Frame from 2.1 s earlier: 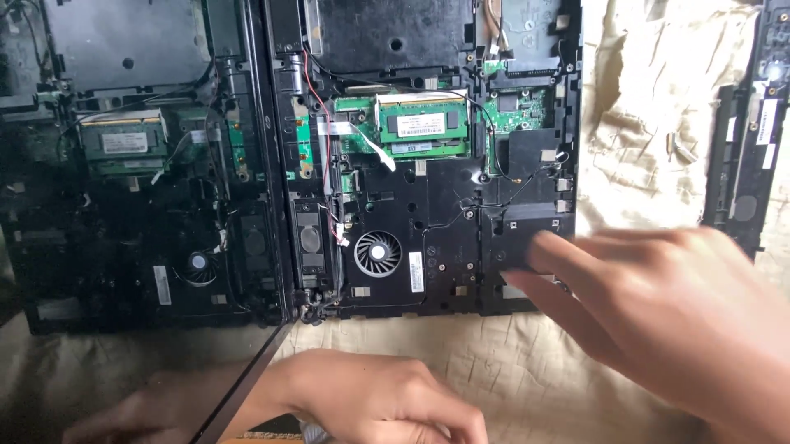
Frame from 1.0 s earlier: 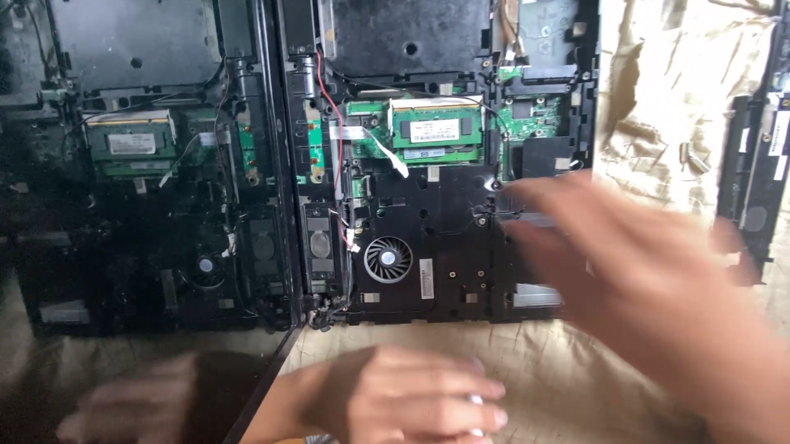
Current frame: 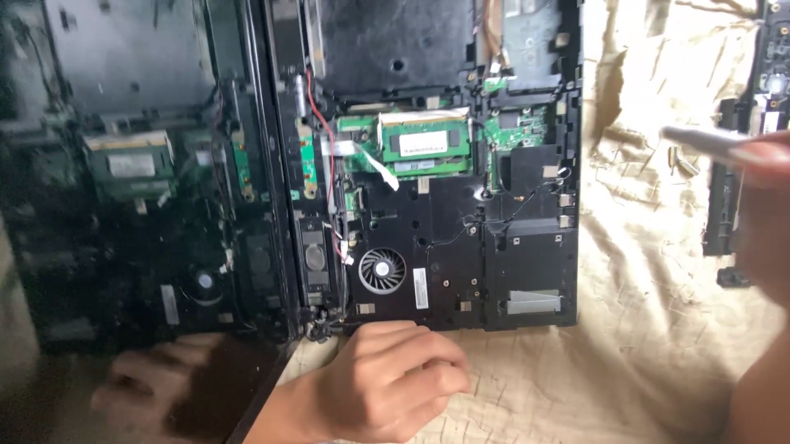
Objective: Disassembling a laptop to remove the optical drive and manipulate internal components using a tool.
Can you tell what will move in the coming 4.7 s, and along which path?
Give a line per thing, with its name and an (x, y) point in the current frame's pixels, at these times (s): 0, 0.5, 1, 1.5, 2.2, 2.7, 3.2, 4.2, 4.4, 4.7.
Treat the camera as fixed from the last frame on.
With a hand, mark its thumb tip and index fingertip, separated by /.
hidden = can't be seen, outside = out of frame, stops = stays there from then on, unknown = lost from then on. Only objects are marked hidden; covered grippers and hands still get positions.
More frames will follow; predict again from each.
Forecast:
small white-handled screwdriver: (710, 143) hidden hidden hidden outside hidden hidden hidden hidden hidden
left hand: (451, 381)/(455, 387) (451, 369)/(459, 375) (446, 372)/(454, 373) (447, 371)/(456, 371) (449, 371)/(464, 375) (451, 371)/(465, 378) (439, 351)/(449, 352) (454, 368)/(455, 370) (457, 360)/(469, 367) (444, 358)/(458, 367)
right hand: (750, 155)/(682, 124) (548, 124)/(585, 147) (557, 118)/(586, 142) unknown

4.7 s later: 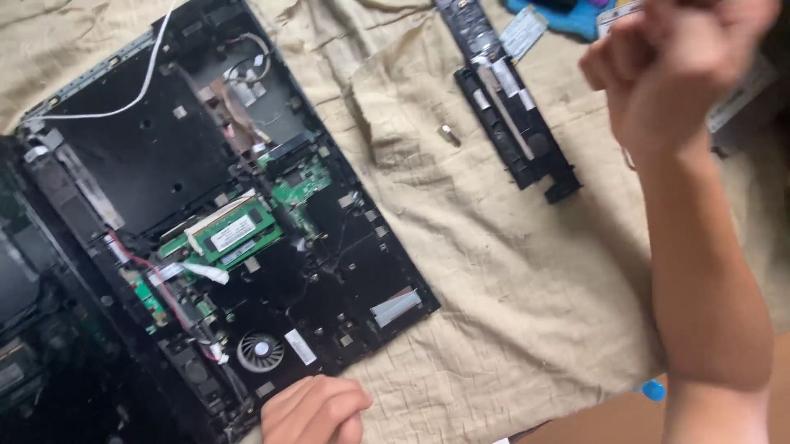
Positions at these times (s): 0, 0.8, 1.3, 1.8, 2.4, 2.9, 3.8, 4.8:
left hand: (356, 402)/(365, 405) (368, 407)/(371, 405) (363, 394)/(370, 394) (363, 389)/(365, 390) (365, 400)/(364, 401) (352, 408)/(359, 409) (350, 418)/(355, 424) (353, 408)/(366, 407)
right hand: (662, 14)/(674, 34) (652, 17)/(658, 58) (590, 48)/(598, 63) (592, 37)/(601, 66) outside/(655, 30) outside/(685, 29) (628, 12)/(634, 17) (576, 43)/(579, 55)

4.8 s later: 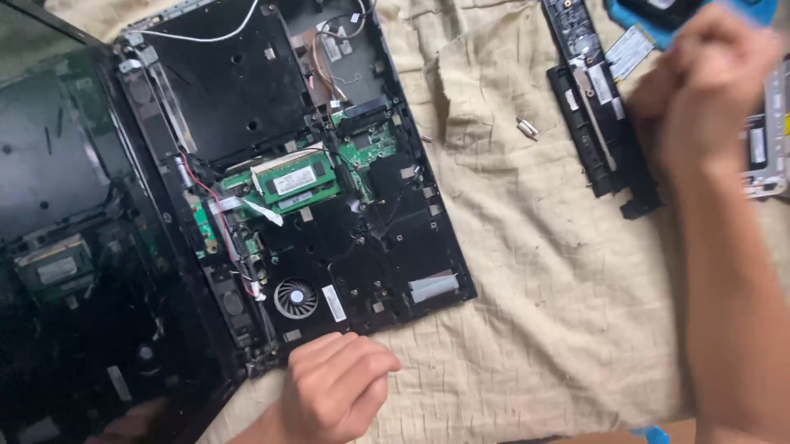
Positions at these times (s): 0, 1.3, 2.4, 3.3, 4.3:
black partly disassembled laptop: (241, 222) (241, 222) (281, 264) (179, 295) (179, 295)
small white-handled screwdriver: hidden (645, 133) (478, 265) (475, 428) (392, 255)
left hand: (382, 367)/(395, 368) (387, 346)/(378, 317) (366, 345)/(361, 339) (422, 416)/(420, 389) (402, 286)/(397, 282)
right hand: (686, 53)/(688, 65) (610, 162)/(616, 75) (457, 279)/(456, 301) (489, 433)/(488, 441) (429, 236)/(418, 240)

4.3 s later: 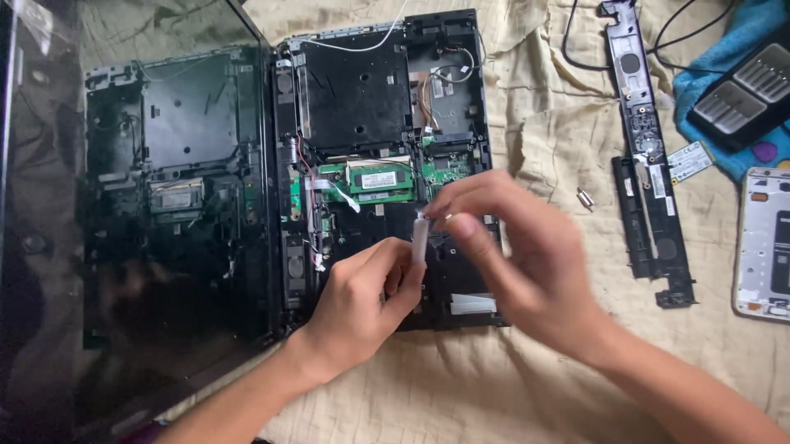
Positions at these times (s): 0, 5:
small white-handled screwdriver: (420, 241) (390, 260)
left hand: (418, 274)/(416, 270) (380, 250)/(390, 255)

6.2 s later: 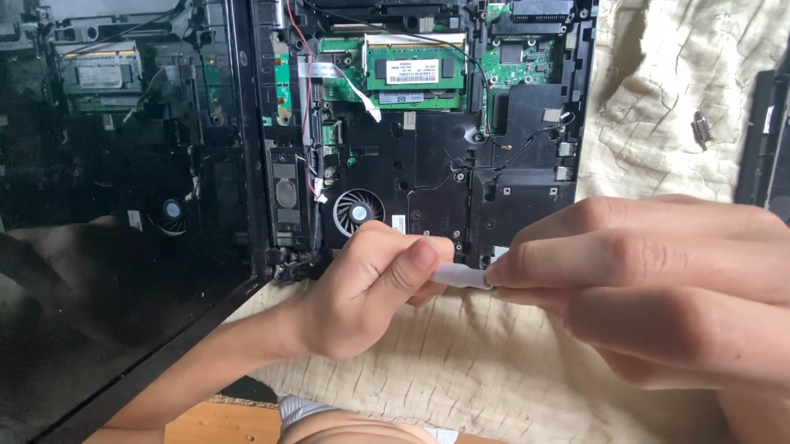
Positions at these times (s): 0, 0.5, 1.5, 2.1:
small white-handled screwdriver: (452, 275) (430, 328) (407, 283) (410, 276)
left hand: (431, 248)/(417, 312) (439, 271)/(382, 333) (369, 250)/(368, 288) (382, 222)/(381, 292)
right hand: (527, 275)/(577, 334) (549, 422)/(517, 396) (505, 335)/(492, 306) (484, 309)/(613, 364)

